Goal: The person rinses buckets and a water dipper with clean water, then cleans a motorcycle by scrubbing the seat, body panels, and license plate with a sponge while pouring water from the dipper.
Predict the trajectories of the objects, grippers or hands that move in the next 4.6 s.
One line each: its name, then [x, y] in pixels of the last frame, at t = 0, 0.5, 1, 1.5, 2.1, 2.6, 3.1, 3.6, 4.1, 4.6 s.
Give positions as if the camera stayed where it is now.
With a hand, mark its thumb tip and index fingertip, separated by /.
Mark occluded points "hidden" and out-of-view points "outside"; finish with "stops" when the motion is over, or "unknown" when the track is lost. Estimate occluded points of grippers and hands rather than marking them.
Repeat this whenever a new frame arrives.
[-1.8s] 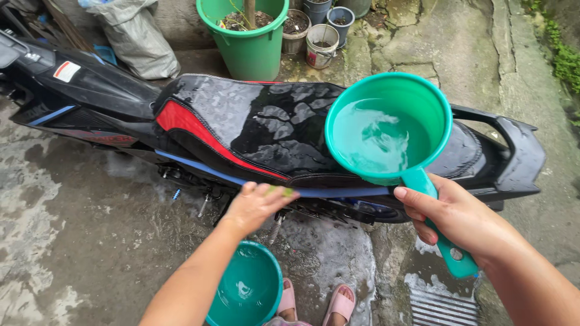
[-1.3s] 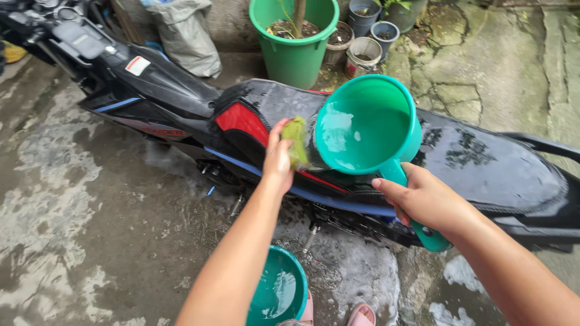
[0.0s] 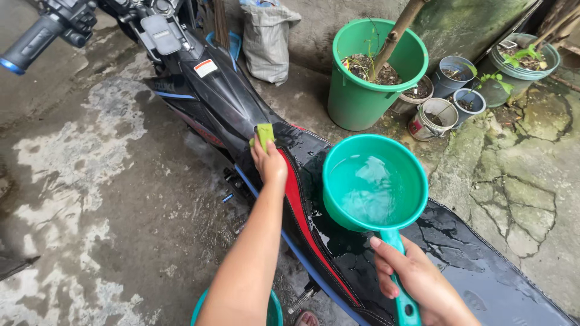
teal plastic water dipper: [376, 190] [371, 201] [376, 195] [396, 202] [376, 183] [371, 200] [373, 204] [367, 209] [361, 225] outside
yellow-green sponge: [264, 136] [304, 203] [322, 152] [380, 170] [371, 157] [363, 145] [345, 147] [309, 193] [389, 273] outside
left hand: [268, 141]/[254, 135] [308, 214]/[293, 190] [332, 153]/[321, 155] [361, 179]/[388, 166] [353, 194]/[356, 186] [364, 166]/[362, 140] [356, 165]/[342, 138] [306, 186]/[315, 181] [347, 248]/[383, 254] outside
right hand: [370, 244]/[379, 258] [357, 249]/[366, 249] [351, 239]/[373, 217] [335, 228]/[337, 205] [351, 227]/[362, 211] [391, 194]/[433, 173] [370, 237]/[370, 240] [374, 256]/[410, 252] [395, 277]/[378, 258] outside

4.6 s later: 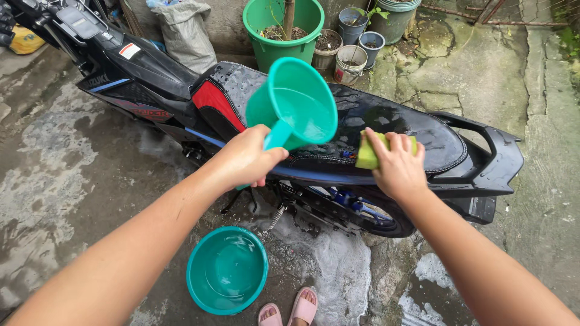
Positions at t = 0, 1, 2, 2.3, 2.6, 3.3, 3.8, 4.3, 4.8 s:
teal plastic water dipper: [291, 110] [415, 150] [546, 93] [514, 103] [510, 126] [515, 164] [508, 254] [562, 265] [552, 264]
yellow-green sponge: [381, 150] hidden [499, 154] [471, 178] [444, 201] [456, 203] [463, 204] [438, 190] [464, 190]
left hand: [284, 148]/[271, 148] [384, 183]/[359, 183] [528, 141]/[498, 146] [499, 160]/[481, 151] [491, 187]/[469, 168] [487, 226]/[479, 222] outside [571, 311]/[561, 323] outside/[552, 318]
right hand: [380, 169]/[370, 129] [429, 185]/[434, 158] [496, 153]/[498, 144] [433, 184]/[445, 173] [441, 207]/[439, 189] [435, 187]/[433, 173] [470, 213]/[467, 187] [444, 199]/[442, 190] [480, 206]/[473, 187]

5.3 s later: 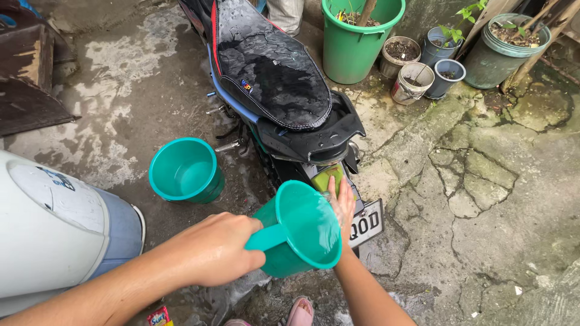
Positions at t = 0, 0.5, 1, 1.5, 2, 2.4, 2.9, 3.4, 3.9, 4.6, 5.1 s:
teal plastic water dipper: [294, 230] [274, 231] [276, 239] [249, 244] [264, 254] [293, 262] [325, 263] [336, 263] [341, 254] [303, 261] [304, 252]
yellow-green sponge: [327, 179] [366, 214] [341, 221] [310, 229] [322, 230] [350, 226] [367, 213] [365, 221] [365, 239] [321, 237] [331, 247]
left hand: [257, 261]/[248, 252] [238, 264]/[238, 250] [243, 265]/[244, 251] [214, 262]/[217, 250] [231, 257]/[228, 250] [268, 266]/[254, 263] [290, 278]/[288, 271] [300, 285]/[297, 276] [313, 258]/[297, 250] [280, 273]/[266, 269] [298, 290]/[293, 282]
right hand: [317, 202]/[335, 177] [347, 225]/[367, 213] [326, 221]/[332, 216] [310, 243]/[311, 224] [318, 244]/[324, 227] [334, 231]/[361, 225] [357, 220]/[376, 212] [358, 226]/[376, 214] [377, 227]/[364, 231] [308, 239]/[334, 230] [321, 246]/[341, 251]

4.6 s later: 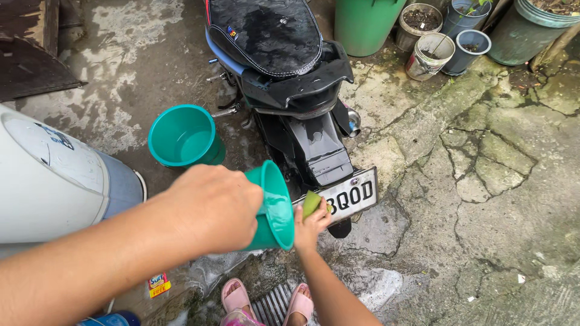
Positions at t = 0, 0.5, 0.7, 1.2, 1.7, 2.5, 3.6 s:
teal plastic water dipper: [270, 210] [279, 207] [277, 208] [331, 230] [301, 235] [243, 218] [168, 132]
yellow-green sponge: [313, 205] [325, 216] [332, 211] hidden hidden [286, 236] [192, 131]
left hand: [242, 220]/[229, 216] [269, 245]/[265, 237] [323, 248]/[323, 242] [307, 244]/[299, 228] [247, 263]/[249, 238] [202, 250]/[197, 230] [163, 148]/[158, 144]
right hand: [299, 206]/[327, 198] [314, 215]/[335, 221] [310, 225]/[327, 228] [342, 214]/[349, 217] [354, 217]/[356, 216] [280, 233]/[272, 230] [196, 124]/[193, 129]

